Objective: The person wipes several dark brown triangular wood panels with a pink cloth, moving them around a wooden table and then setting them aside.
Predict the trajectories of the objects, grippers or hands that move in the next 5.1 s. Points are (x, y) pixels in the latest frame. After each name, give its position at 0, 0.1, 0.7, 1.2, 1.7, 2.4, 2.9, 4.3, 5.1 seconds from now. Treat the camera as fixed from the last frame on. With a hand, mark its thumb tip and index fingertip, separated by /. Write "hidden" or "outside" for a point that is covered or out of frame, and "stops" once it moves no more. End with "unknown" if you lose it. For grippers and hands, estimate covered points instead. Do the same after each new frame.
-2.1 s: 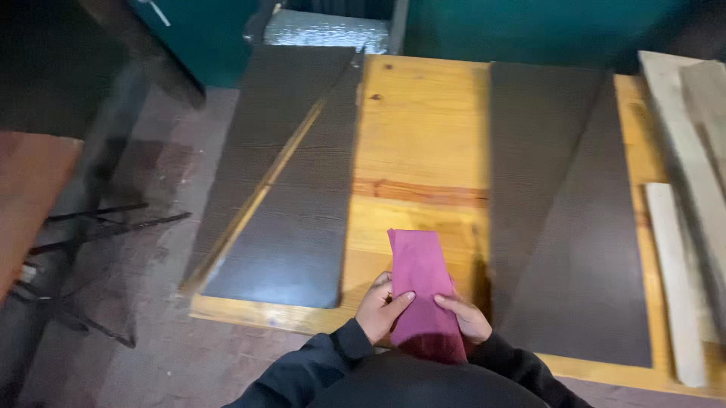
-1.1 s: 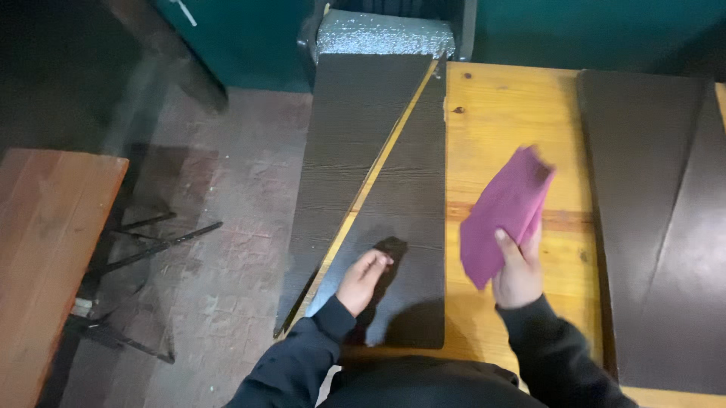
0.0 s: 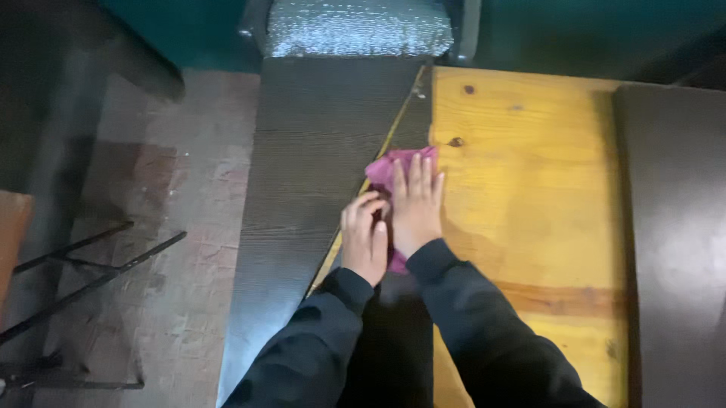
pink cloth: (400, 198) (403, 183) (408, 139) (408, 123) (407, 106) (405, 112) (405, 109) (393, 149) (382, 189)
right hand: (385, 203)/(397, 161) (383, 175)/(402, 141) (389, 128)/(410, 94) (389, 111)/(411, 81) (389, 88)/(418, 63) (391, 100)/(418, 71) (392, 97)/(420, 66) (377, 150)/(383, 106) (365, 207)/(356, 155)

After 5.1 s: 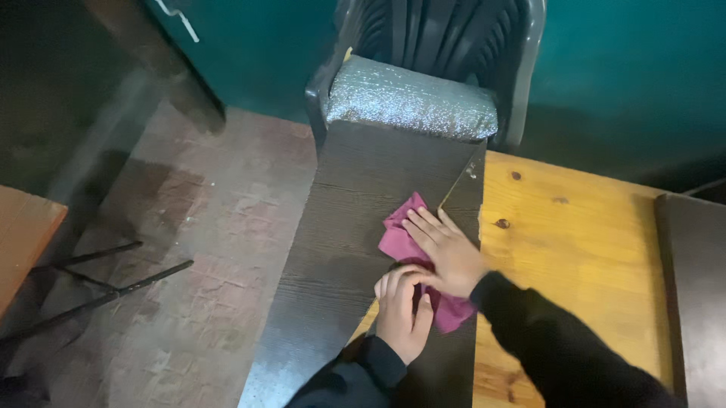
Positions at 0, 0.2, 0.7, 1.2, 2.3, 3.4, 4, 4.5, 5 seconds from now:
pink cloth: (425, 261) (435, 243) (437, 251) (432, 262) (430, 304) (428, 307) (397, 348) (400, 349) (421, 368)
left hand: (424, 299)/(432, 282) (425, 297)/(428, 279) (423, 295)/(428, 278) (423, 296)/(432, 283) (412, 288)/(421, 280) (366, 399)/(377, 383) (368, 404)/(375, 372) (372, 391)/(368, 362) outside/(351, 394)
right hand: (405, 276)/(402, 222) (418, 239)/(428, 200) (424, 245)/(433, 206) (416, 254)/(426, 218) (412, 296)/(410, 255) (413, 307)/(418, 266) (382, 352)/(384, 305) (386, 362)/(383, 317) (383, 379)/(386, 332)

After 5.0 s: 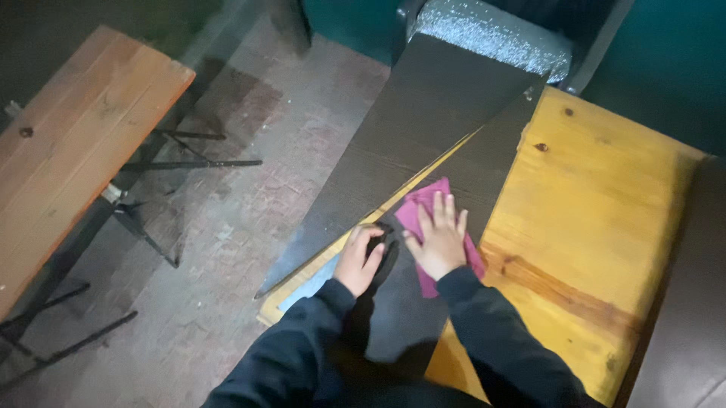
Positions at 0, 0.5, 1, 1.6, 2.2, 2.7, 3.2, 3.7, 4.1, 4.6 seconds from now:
pink cloth: (438, 236) (437, 231) (427, 251) (434, 268) (429, 302) (393, 314) (374, 302) (419, 319) (382, 313) (372, 301)
left hand: (381, 244)/(382, 233) (347, 303)/(353, 294) (342, 317)/(351, 302) (336, 324)/(347, 295) (327, 324)/(342, 298) (323, 328)/(343, 296) (326, 330)/(345, 297) (329, 329)/(344, 310) (331, 303)/(340, 289) (299, 315)/(308, 311)
right hand: (407, 234)/(418, 206) (409, 223)/(417, 200) (403, 251)/(407, 224) (410, 269)/(414, 233) (401, 304)/(408, 266) (371, 326)/(369, 298) (345, 308)/(358, 284) (396, 314)/(415, 288) (357, 331)/(347, 302) (342, 311)/(327, 281)

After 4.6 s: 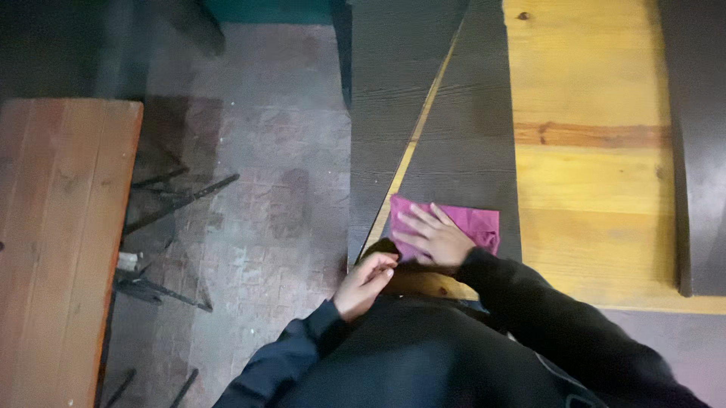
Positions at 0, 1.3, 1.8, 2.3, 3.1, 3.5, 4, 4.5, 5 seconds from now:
pink cloth: (442, 230) (425, 264) (438, 234) (441, 238) (426, 244) (447, 244) (552, 259) (664, 257) outside
left hand: (392, 270)/(397, 264) (362, 263)/(374, 262) (402, 265)/(396, 248) (421, 243)/(400, 233) (407, 229)/(409, 208) (450, 253)/(444, 219) (575, 251)/(568, 227) (677, 247)/(660, 223) outside
right hand: (418, 254)/(393, 234) (436, 237)/(416, 228) (474, 200)/(471, 189) (472, 241)/(481, 210) (450, 263)/(451, 232) (476, 260)/(460, 253) (587, 300)/(579, 280) outside outside

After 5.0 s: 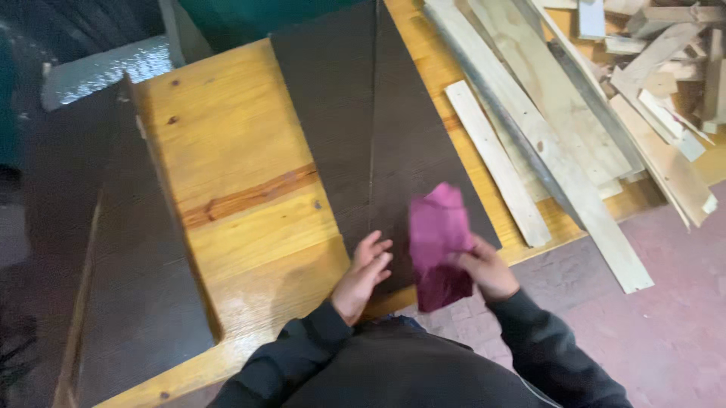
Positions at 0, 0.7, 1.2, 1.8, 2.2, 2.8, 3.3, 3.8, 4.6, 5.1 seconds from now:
pink cloth: (440, 246) (531, 211) stops
dark brown triangular panel with chipped tip: (138, 278) (138, 278) (138, 278) (138, 278) (148, 283) (151, 282) (184, 275) (247, 253) (296, 239) (296, 233)
left hand: (384, 254)/(377, 233) (324, 265)/(336, 258) (244, 296)/(256, 292) (128, 362)/(131, 350) (134, 365)/(134, 353) (121, 377)/(128, 355) (121, 368)/(128, 341) (168, 337)/(188, 310) (247, 307)/(246, 289) (244, 299)/(245, 287)
right hand: (446, 258)/(446, 244) (538, 210)/(556, 215) (450, 187)/(451, 171) (238, 317)/(249, 286) (232, 325)/(240, 295) (235, 294)/(246, 295) (291, 276)/(291, 273) (342, 277)/(343, 270) (361, 269)/(367, 256) (363, 268)/(362, 256)

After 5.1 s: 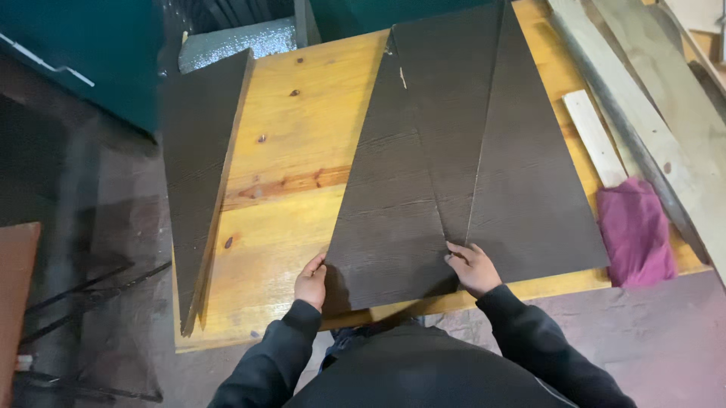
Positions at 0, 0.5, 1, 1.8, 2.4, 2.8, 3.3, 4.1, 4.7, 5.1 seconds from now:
pink cloth: (635, 232) (635, 232) (635, 232) (628, 235) (624, 240) (652, 223) (440, 254) (330, 269) (265, 273) (257, 266)
left hand: (325, 266)/(326, 255) (326, 266)/(325, 252) (334, 266)/(323, 253) (403, 257)/(407, 254) (412, 258)/(415, 258) (409, 262)/(404, 234) (429, 260)/(429, 249) (304, 269)/(299, 250) (228, 257)/(203, 231) (227, 277)/(213, 250)
right hand: (449, 257)/(446, 247) (444, 266)/(444, 249) (445, 269)/(442, 257) (619, 268)/(652, 275) (639, 271)/(651, 267) (678, 261)/(681, 231) (499, 248)/(469, 246) (365, 276)/(353, 274) (278, 282)/(279, 273) (267, 275)/(274, 261)

